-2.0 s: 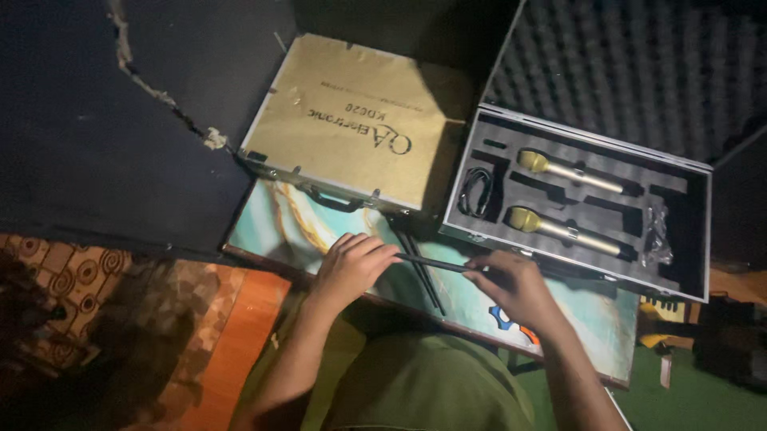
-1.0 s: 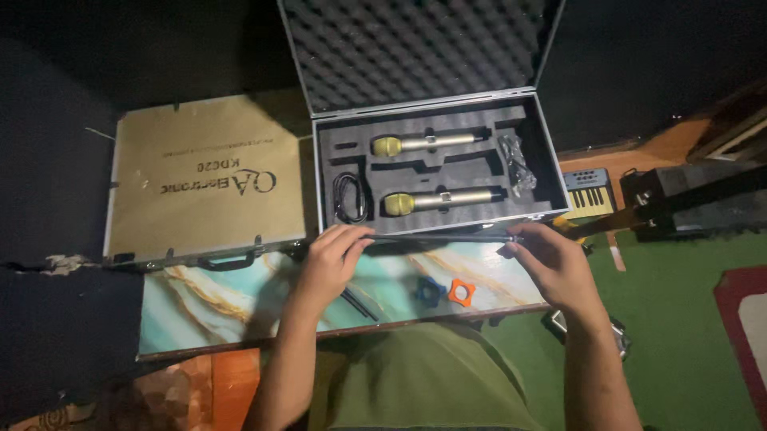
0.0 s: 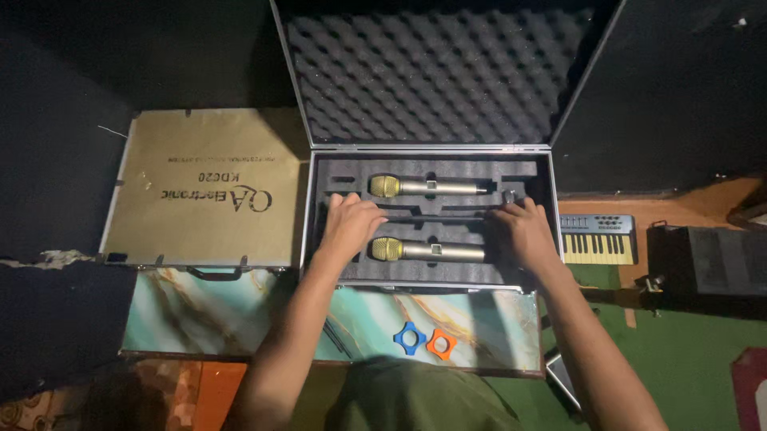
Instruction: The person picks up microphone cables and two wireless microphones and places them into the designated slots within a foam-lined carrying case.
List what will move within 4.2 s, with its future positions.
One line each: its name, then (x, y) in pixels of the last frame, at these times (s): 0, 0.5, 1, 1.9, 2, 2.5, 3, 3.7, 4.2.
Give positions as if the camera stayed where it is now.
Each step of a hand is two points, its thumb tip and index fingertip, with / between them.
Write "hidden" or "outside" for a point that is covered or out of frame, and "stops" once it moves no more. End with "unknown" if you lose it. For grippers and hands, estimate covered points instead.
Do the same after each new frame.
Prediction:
black rod antenna: (333, 339) (333, 339) (333, 339) (333, 339) (333, 339) (333, 339) (309, 306) (322, 288) (278, 328)
left hand: (384, 221)/(384, 217) (385, 217)/(384, 216) (377, 218)/(376, 212) outside/(273, 382) outside/(245, 387) outside/(107, 427) (262, 325)/(264, 311) (273, 306)/(280, 295) (191, 364)/(180, 349)
right hand: (503, 234)/(494, 212) (497, 227)/(488, 215) (497, 233)/(494, 208) (446, 390)/(453, 349) (419, 390)/(422, 351) (287, 378)/(278, 348) (294, 335)/(293, 325) (326, 319)/(321, 310) (268, 378)/(272, 366)

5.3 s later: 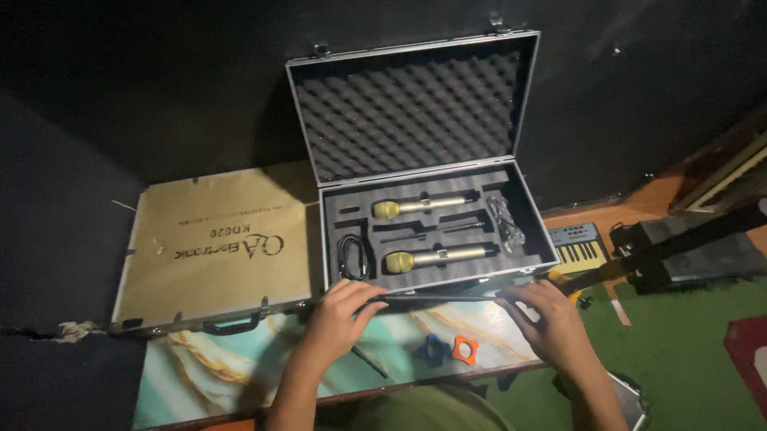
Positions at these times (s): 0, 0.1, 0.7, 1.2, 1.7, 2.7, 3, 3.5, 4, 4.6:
black rod antenna: (441, 298) (448, 290) (446, 218) (438, 225) (435, 224) (431, 226) (430, 227) (434, 233) stops
left hand: (381, 306)/(380, 292) (388, 299)/(387, 285) (400, 227)/(397, 221) (398, 234)/(395, 231) (398, 234)/(392, 231) (395, 233)/(387, 231) (391, 235)/(384, 235) (396, 231)/(390, 213) (390, 326)/(380, 293) (265, 391)/(247, 363)
right hand: (505, 307)/(504, 293) (519, 304)/(512, 283) (500, 227)/(489, 210) (492, 229)/(479, 214) (485, 230)/(478, 217) (486, 225)/(478, 217) (489, 225)/(479, 213) (507, 222)/(505, 205) (515, 306)/(509, 277) (377, 340)/(367, 312)

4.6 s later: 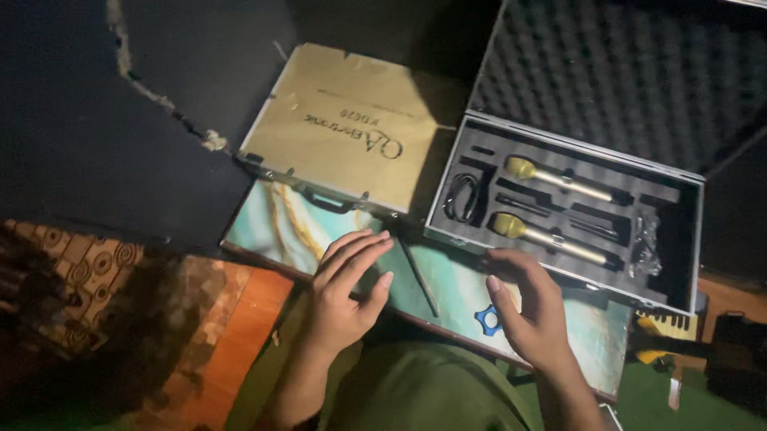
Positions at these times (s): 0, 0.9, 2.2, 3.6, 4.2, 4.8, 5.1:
black rod antenna: (417, 275) (417, 269) (472, 270) (577, 222) (559, 218) stops
left hand: (388, 271)/(387, 239) (400, 262)/(414, 253) (405, 258)/(413, 242) (536, 203)/(538, 193) (530, 193)/(530, 189) (537, 187)/(535, 179) (549, 188)/(551, 174)
right hand: (491, 283)/(494, 254) (423, 298)/(430, 290) (545, 304)/(547, 293) (656, 255)/(657, 235) (631, 240)/(623, 229) (639, 248)/(637, 220) (660, 243)/(669, 226)

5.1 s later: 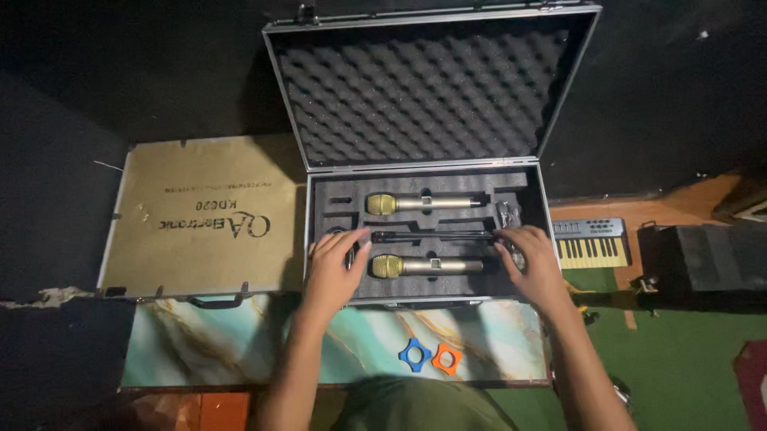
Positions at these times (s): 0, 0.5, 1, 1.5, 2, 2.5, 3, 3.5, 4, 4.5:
orange microphone anti-roll ring: (446, 358) (446, 358) (446, 358) (446, 358) (448, 358) (449, 355) (446, 353) (437, 334) (463, 262) (472, 229)
left hand: (369, 248)/(367, 232) (351, 351)/(350, 322) (352, 392)/(352, 356) (434, 388)/(438, 364) (447, 369)/(445, 348) (446, 358)/(443, 345) (436, 357)/(436, 338) (424, 341)/(418, 322) (455, 265)/(446, 257) (469, 224)/(459, 221)
right hand: (499, 249)/(500, 231) (530, 314)/(531, 291) (528, 356)/(531, 331) (491, 377)/(496, 353) (459, 369)/(468, 359) (456, 363)/(467, 358) (467, 365)/(469, 349) (451, 355)/(455, 338) (477, 271)/(481, 258) (483, 228)/(487, 226)

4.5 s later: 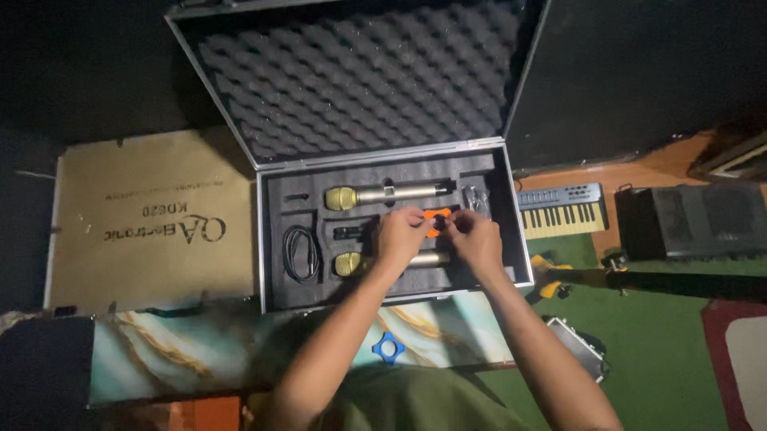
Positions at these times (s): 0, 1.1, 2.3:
left hand: (433, 220)/(423, 215) (383, 306)/(379, 284) (374, 360)/(369, 349)
right hand: (448, 222)/(453, 218) (462, 289)/(463, 268) (407, 358)/(411, 341)

